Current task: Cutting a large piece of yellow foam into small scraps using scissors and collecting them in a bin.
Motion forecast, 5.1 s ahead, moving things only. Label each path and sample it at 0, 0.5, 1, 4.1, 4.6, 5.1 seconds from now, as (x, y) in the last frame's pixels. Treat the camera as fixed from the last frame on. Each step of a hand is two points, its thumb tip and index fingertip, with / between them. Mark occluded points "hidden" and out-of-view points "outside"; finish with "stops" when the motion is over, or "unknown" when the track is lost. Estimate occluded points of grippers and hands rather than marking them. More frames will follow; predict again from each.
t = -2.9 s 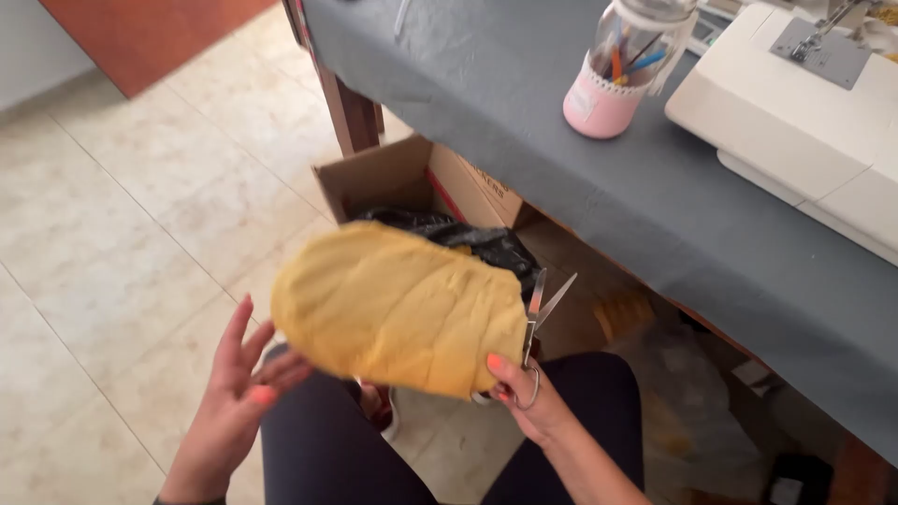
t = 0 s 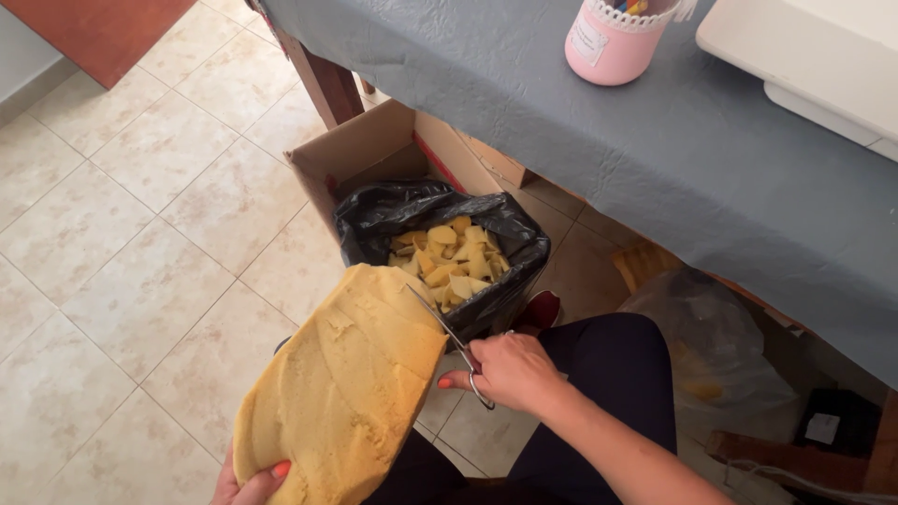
large yellow foam piece: hidden hidden (349, 394) (342, 373) (343, 379) (343, 386)
metal scissors: (455, 341) (459, 328) (474, 338) (456, 336) (469, 326) (464, 346)
right hand: (440, 381)/(490, 375) (450, 362)/(482, 377) (465, 393)/(504, 360) (441, 375)/(482, 379) (457, 364)/(482, 365) (458, 410)/(500, 371)

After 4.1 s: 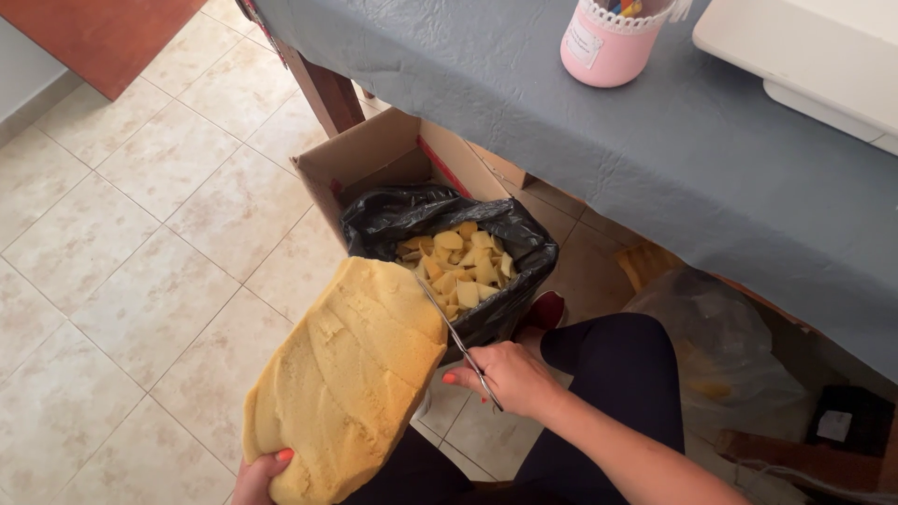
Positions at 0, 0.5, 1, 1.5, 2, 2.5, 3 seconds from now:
right hand: (444, 381)/(486, 385) (459, 369)/(485, 370) (461, 416)/(504, 375) (451, 381)/(496, 374) (447, 381)/(490, 372) (445, 375)/(489, 378) (463, 371)/(488, 374)

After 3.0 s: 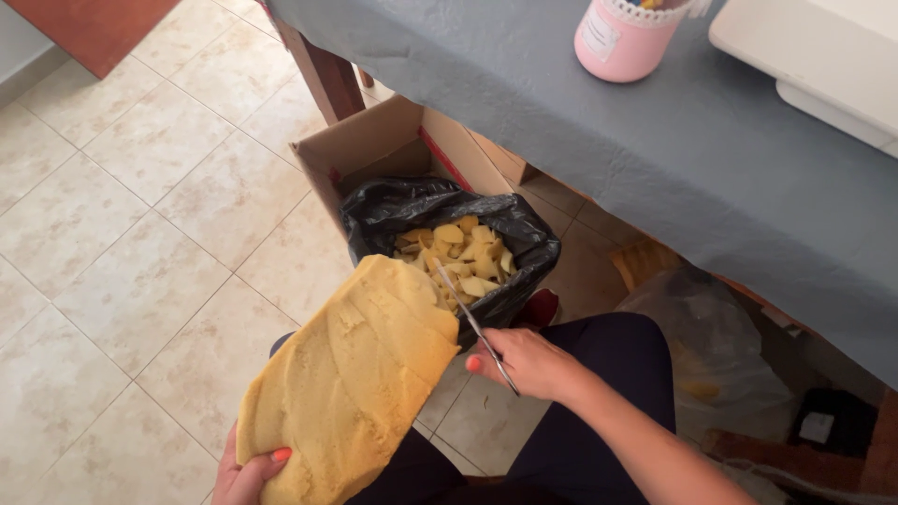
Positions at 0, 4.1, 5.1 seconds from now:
large yellow foam piece: (349, 382) hidden (317, 305)
right hand: (464, 362)/(489, 365) (443, 350)/(461, 374) (465, 366)/(448, 352)

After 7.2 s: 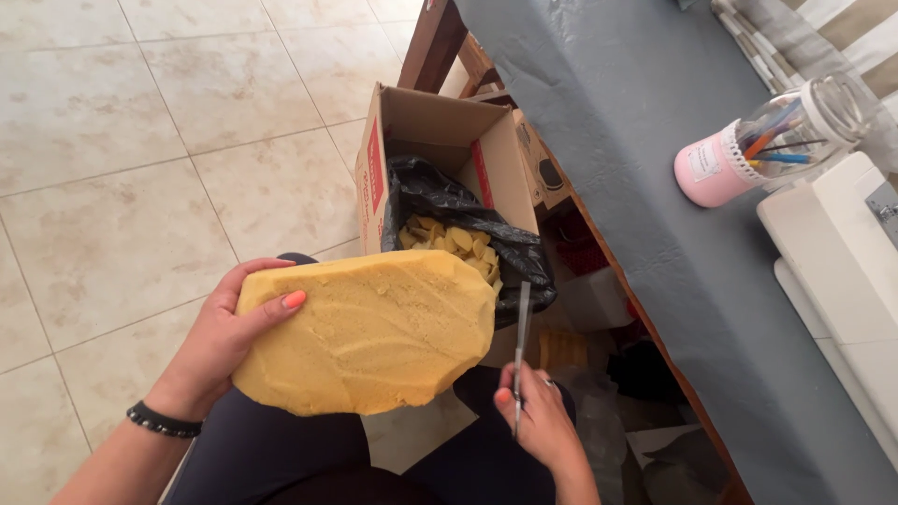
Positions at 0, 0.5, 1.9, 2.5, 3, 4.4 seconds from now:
large yellow foam piece: (365, 331) (344, 334) (349, 318) (349, 315) (347, 307) (361, 319)
metal scissors: (519, 353) (482, 351) (494, 340) (473, 333) (467, 322) (467, 331)
left hand: (298, 296)/(291, 270) (293, 287)/(288, 271) (280, 288)/(281, 281) (284, 293)/(278, 275) (277, 284)/(274, 273) (308, 326)/(286, 281)
right hand: (499, 392)/(505, 396) (464, 379)/(493, 379) (479, 381)/(482, 386) (456, 359)/(472, 370) (447, 347)/(465, 376) (448, 345)/(462, 372)

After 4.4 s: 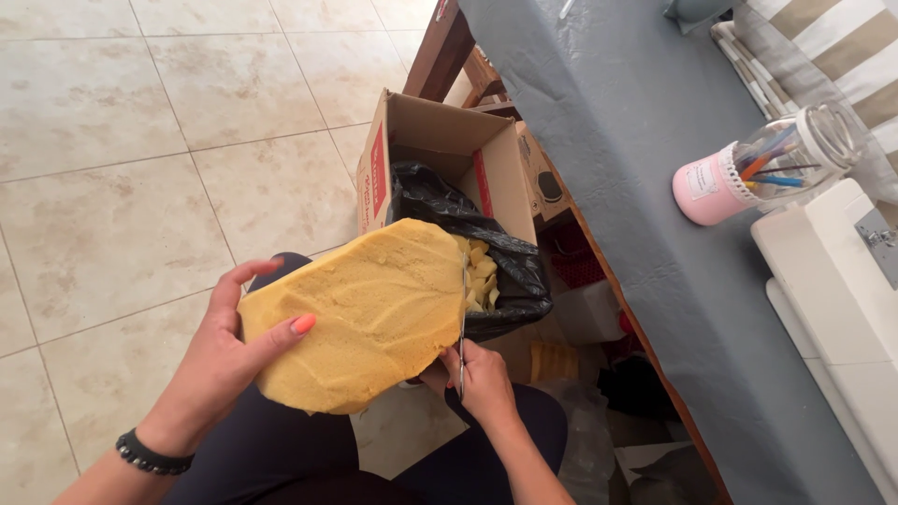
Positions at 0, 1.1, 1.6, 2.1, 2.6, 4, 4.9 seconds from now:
large yellow foam piece: (358, 316) (360, 312) (360, 303) (349, 306) (346, 327) (333, 310) (379, 260)
metal scissors: (462, 334) (463, 326) (454, 329) (470, 338) (463, 342) (450, 324) (506, 366)
left hand: (304, 319)/(285, 274) (315, 336)/(307, 290) (323, 331)/(301, 284) (272, 315)/(265, 276) (269, 347)/(273, 302) (255, 327)/(257, 282) (297, 327)/(287, 264)
right hand: (441, 346)/(455, 375) (431, 352)/(473, 356) (444, 338)/(444, 366) (450, 363)/(456, 367) (442, 368)/(453, 370) (436, 343)/(440, 376) (493, 390)/(455, 371)

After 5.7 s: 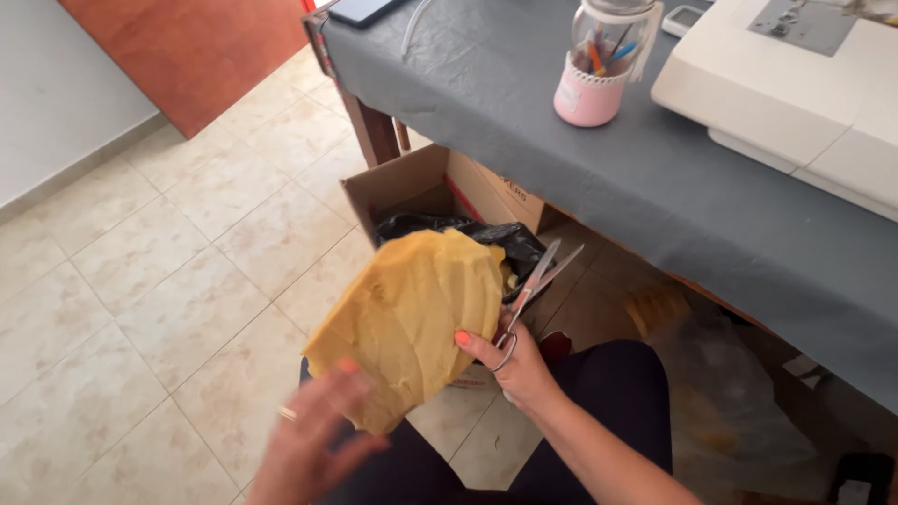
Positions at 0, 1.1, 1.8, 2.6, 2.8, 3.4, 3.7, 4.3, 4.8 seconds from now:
large yellow foam piece: (404, 325) (347, 305) (345, 304) (329, 324) (336, 314) (342, 318) (345, 318) (353, 315) (339, 320)
metal scissors: (521, 302) (488, 350) (472, 336) (467, 345) (465, 333) (478, 344) (466, 337) (470, 345) (465, 334)
left hand: (384, 438)/(361, 383) (362, 344)/(363, 339) (359, 334)/(359, 334) (379, 353)/(371, 356) (376, 344)/(368, 339) (352, 346)/(358, 346) (358, 346)/(362, 347) (358, 338)/(365, 343) (343, 347)/(350, 342)
right hand: (459, 336)/(454, 303) (470, 397)/(504, 371) (460, 361)/(488, 371) (450, 370)/(483, 366) (453, 364)/(481, 375) (461, 375)/(496, 365) (454, 373)/(493, 362) (455, 372)/(488, 383) (458, 369)/(478, 375)

